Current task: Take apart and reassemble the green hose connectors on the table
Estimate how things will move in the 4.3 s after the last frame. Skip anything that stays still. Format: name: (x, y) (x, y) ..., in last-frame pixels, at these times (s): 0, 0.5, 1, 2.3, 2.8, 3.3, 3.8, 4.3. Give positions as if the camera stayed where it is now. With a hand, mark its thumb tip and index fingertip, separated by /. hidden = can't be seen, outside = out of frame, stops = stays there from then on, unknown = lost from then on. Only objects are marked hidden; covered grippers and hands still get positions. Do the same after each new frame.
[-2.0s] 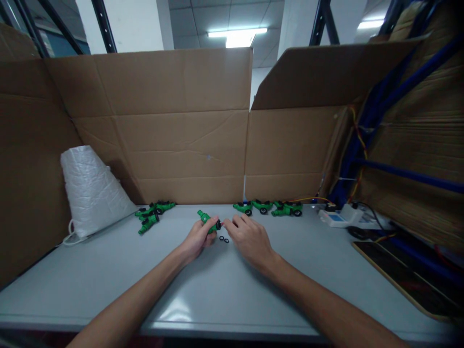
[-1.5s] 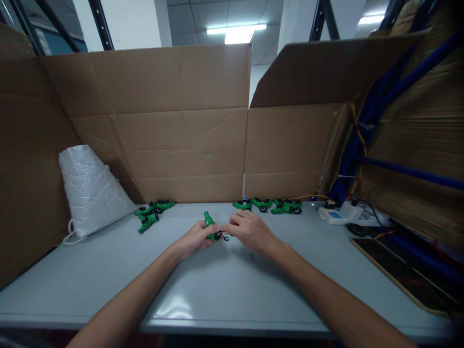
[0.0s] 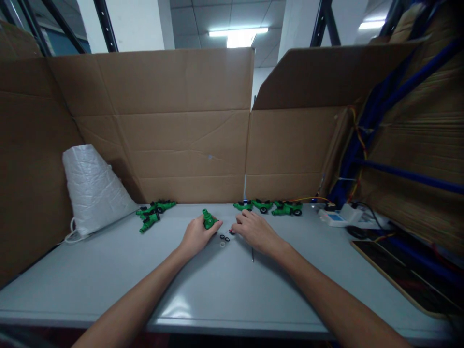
red-handled screwdriver: hidden (230, 219) (230, 220) (234, 231) (234, 232) (235, 230) (234, 233) (232, 232)
left hand: (222, 223)/(217, 224) (219, 218)/(216, 221) (219, 215)/(219, 225) (222, 219)/(220, 228) (223, 220)/(220, 228) (224, 221)/(222, 229) (223, 222)/(223, 232) (219, 216)/(219, 226)
right hand: (236, 232)/(235, 231) (232, 219)/(231, 222) (230, 221)/(229, 225) (225, 230)/(225, 227) stops

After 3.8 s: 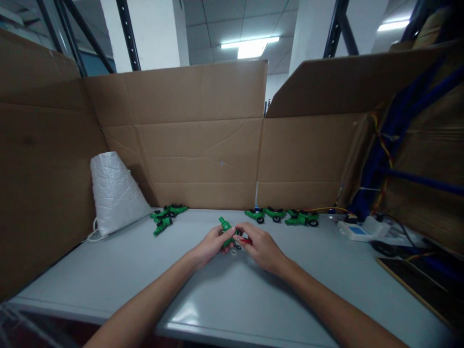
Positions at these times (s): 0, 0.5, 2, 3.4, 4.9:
red-handled screwdriver: (246, 241) (243, 240) (242, 240) (233, 235) hidden
left hand: (235, 229)/(234, 239) (230, 223)/(230, 233) (234, 229)/(231, 240) (224, 217)/(220, 233) (233, 228)/(224, 241)
right hand: (237, 239)/(233, 233) (238, 238)/(235, 233) (242, 239)/(245, 243) (235, 237)/(236, 242) (234, 244)/(241, 244)

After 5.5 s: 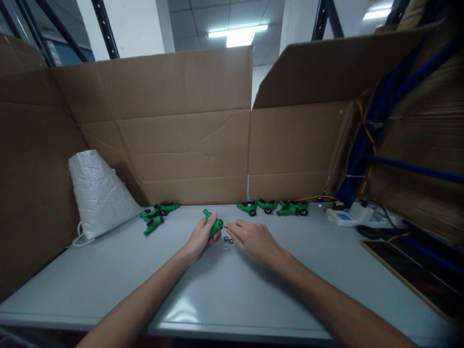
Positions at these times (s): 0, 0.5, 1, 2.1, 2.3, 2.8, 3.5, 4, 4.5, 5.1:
left hand: (216, 213)/(216, 230) (223, 217)/(223, 225) (225, 219)/(219, 221) (225, 221)/(220, 221) (224, 220)/(220, 220) (220, 215)/(218, 225) (223, 217)/(221, 224) (220, 217)/(214, 226) (222, 216)/(217, 225) (216, 213)/(211, 224)

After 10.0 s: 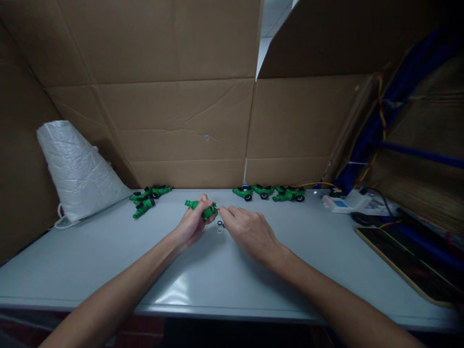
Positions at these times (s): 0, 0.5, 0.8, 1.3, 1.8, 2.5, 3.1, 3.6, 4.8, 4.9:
red-handled screwdriver: (219, 210) (221, 210) (221, 210) (224, 214) (225, 218) (224, 220) (225, 216) (224, 216) (233, 214) (233, 214)
left hand: (214, 202)/(206, 209) (217, 205)/(207, 211) (216, 205)/(206, 210) (217, 209)/(208, 214) (220, 216)/(214, 221) (222, 216)/(216, 219) (220, 212)/(214, 212) (221, 214)/(215, 212) (212, 202)/(207, 205) (212, 202)/(207, 205)
right hand: (228, 218)/(224, 220) (228, 216)/(227, 220) (227, 217)/(228, 221) (229, 217)/(227, 221) (227, 220)/(223, 221) (226, 220)/(224, 224) (227, 218)/(223, 220) (226, 220)/(223, 222) (233, 216)/(238, 219) (233, 216)/(238, 219)

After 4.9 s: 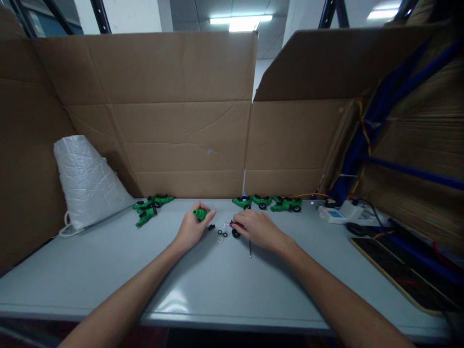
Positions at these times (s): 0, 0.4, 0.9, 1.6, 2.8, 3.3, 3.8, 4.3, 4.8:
green hose connector body: (201, 215) (201, 214) (200, 213) (205, 208) (219, 251) (221, 253) (226, 255) (225, 251) (222, 251)
red-handled screwdriver: (233, 223) (234, 223) (233, 220) (239, 210) (263, 241) stops
left hand: (214, 211)/(209, 214) (214, 211)/(209, 214) (213, 210)/(208, 211) (208, 208)/(206, 206) (219, 237)/(216, 245) (224, 237)/(216, 246) (232, 246)/(222, 248) (232, 248)/(221, 248) (206, 209)/(202, 220)
right hand: (234, 225)/(239, 228) (235, 225)/(239, 228) (236, 221)/(237, 221) (239, 210)/(239, 213) (253, 218)/(255, 220) (252, 218)/(253, 216) (253, 218)/(253, 216) (254, 217)/(252, 215) (250, 212)/(252, 214)

